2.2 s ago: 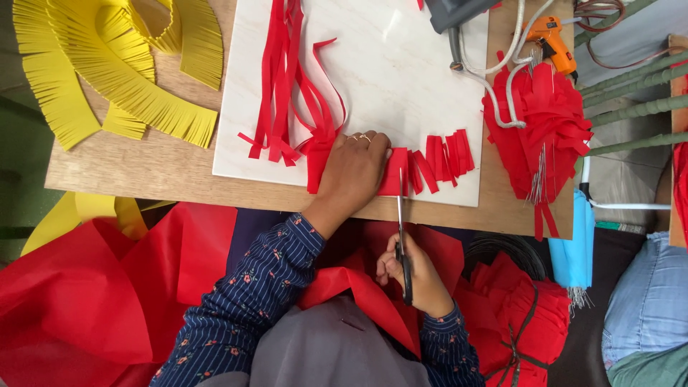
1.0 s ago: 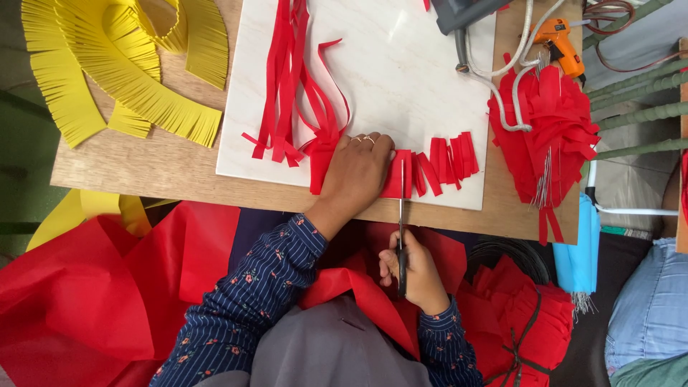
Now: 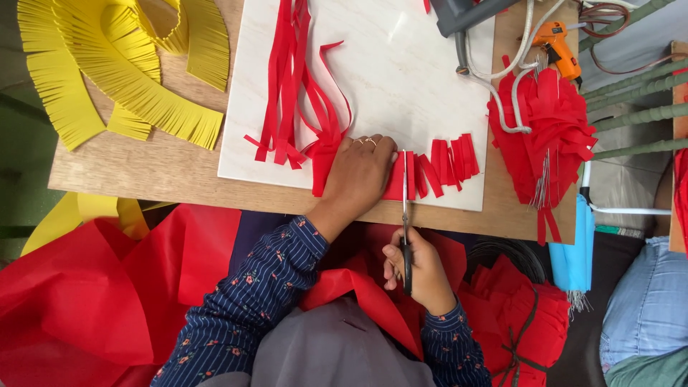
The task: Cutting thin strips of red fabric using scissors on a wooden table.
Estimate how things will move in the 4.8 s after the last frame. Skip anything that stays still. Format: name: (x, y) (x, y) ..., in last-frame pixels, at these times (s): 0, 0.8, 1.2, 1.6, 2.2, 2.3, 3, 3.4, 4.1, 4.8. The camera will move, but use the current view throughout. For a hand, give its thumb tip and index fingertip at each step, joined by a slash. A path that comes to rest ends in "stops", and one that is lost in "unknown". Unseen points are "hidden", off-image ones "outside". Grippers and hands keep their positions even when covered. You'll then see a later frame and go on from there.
black-handled scissors: (405, 224) (407, 217) (406, 216) (407, 215) (486, 172) (476, 155) (452, 150) (482, 155) (407, 243) (404, 232)
folded red fabric piece: (375, 175) (373, 175) (374, 176) (374, 176) (366, 175) (367, 174) (389, 179) stops
right hand: (383, 246)/(387, 249) (386, 237)/(389, 242) (385, 239)/(390, 242) (385, 238)/(391, 241) (426, 200)/(451, 199) (414, 189)/(442, 186) (408, 178)/(435, 172) (439, 169)/(455, 169) (391, 270)/(388, 256) (388, 253)/(390, 248)

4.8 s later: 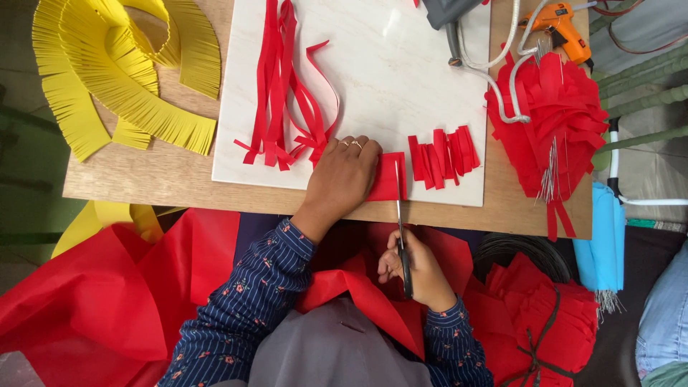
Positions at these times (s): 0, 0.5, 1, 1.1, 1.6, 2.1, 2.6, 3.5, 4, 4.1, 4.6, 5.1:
black-handled scissors: (401, 230) (401, 229) (401, 228) (403, 228) (402, 219) (401, 219) (404, 214) (465, 180) (442, 157) (442, 159) (478, 140) (435, 122)
right hand: (384, 252)/(388, 247) (379, 255)/(387, 251) (381, 253)/(387, 253) (382, 253)/(389, 252) (381, 245)/(387, 247) (380, 245)/(386, 247) (388, 234)/(388, 239) (431, 207)/(438, 205) (390, 188)/(419, 185) (392, 188)/(419, 185) (419, 169)/(447, 167) (395, 161)/(420, 153)

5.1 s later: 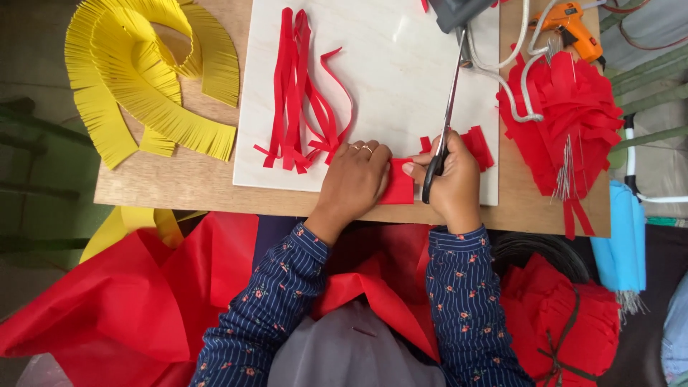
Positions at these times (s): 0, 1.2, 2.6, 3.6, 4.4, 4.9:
black-handled scissors: (446, 125) (454, 122) (432, 254) (411, 230) stops
right hand: (407, 164)/(432, 156) (410, 164)/(435, 157) (418, 281)/(421, 279) (391, 254)/(398, 249) (389, 255)/(396, 254) (387, 254)/(395, 254)

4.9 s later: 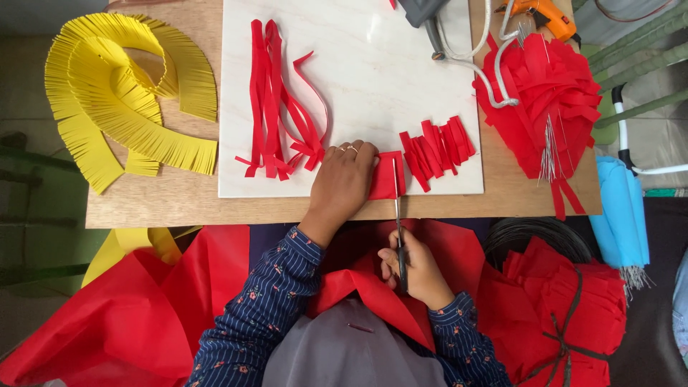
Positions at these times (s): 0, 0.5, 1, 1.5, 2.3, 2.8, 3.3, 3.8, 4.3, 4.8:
black-handled scissors: (399, 226) (399, 217) (398, 215) (407, 218) (395, 228) (393, 226) (394, 226) (397, 225) (404, 215) (414, 203)
folded red fabric piece: (380, 175) (379, 176) (379, 176) (376, 177) (373, 176) (373, 176) (373, 176) (374, 184) (383, 181) (394, 176)
left hand: (376, 163)/(372, 160) (372, 164)/(371, 161) (375, 164)/(372, 161) (371, 165)/(371, 161) (370, 164)/(370, 159) (371, 163)/(371, 158) (370, 164)/(369, 160) (377, 169)/(373, 165) (383, 166)/(382, 160) (395, 157)/(397, 152)
right hand: (379, 250)/(387, 250) (379, 242)/(386, 242) (379, 242)/(386, 241) (385, 244)/(390, 244) (377, 254)/(382, 249) (374, 251)/(378, 248) (374, 250)/(381, 251) (379, 255)/(388, 253) (382, 246)/(390, 244) (395, 233)/(401, 232)

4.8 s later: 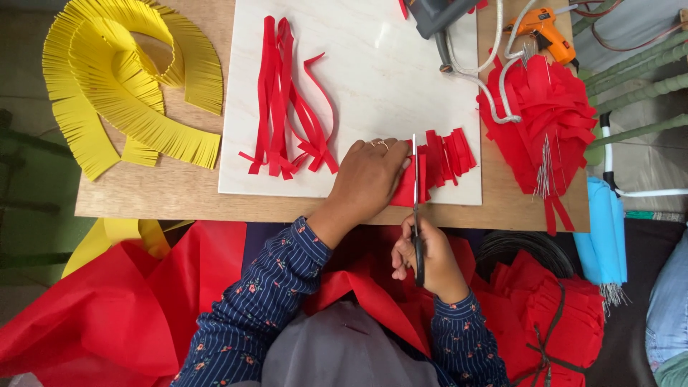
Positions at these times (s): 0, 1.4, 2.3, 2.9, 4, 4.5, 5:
black-handled scissors: (416, 211) (506, 173) (449, 183) (490, 153) (406, 243) (404, 242) (400, 238)
folded red fabric piece: (399, 183) (399, 199) (368, 216) (349, 193) (370, 195) stops
left hand: (401, 164)/(403, 159) (397, 245)/(410, 221) (358, 230)/(365, 205) (345, 207)/(346, 179) (365, 209)/(371, 185) (366, 208)/(370, 182) (364, 204)/(366, 180)
right hand: (396, 239)/(402, 238) (425, 198)/(464, 200) (390, 219)/(420, 213) (433, 180)/(453, 177) (391, 289)/(385, 256) (383, 271)/(386, 266) (381, 271)/(389, 269)

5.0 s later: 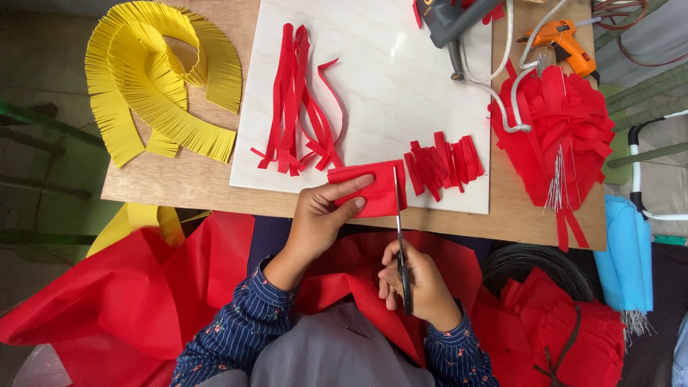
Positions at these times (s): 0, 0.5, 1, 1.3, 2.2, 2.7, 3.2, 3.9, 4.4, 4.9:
black-handled scissors: (400, 238) (401, 228) (403, 221) (404, 227) (395, 236) (397, 236) (399, 225) (405, 222) (389, 245) (389, 243)
left hand: (364, 201)/(368, 177) (368, 205)/(370, 178) (369, 199)/(371, 176) (359, 190)/(359, 164) (369, 197)/(374, 175) (371, 196)/(375, 172) (373, 202)/(376, 178) (376, 190)/(380, 165) (362, 196)/(366, 171) (370, 204)/(375, 178)
right hand: (379, 268)/(387, 268) (381, 256)/(382, 251) (381, 248)/(384, 246) (389, 256)/(382, 245) (379, 263)/(381, 259) (376, 266)/(384, 264) (381, 256)/(384, 250) (386, 252)/(385, 246) (374, 277)/(372, 262) (372, 276)/(373, 262)

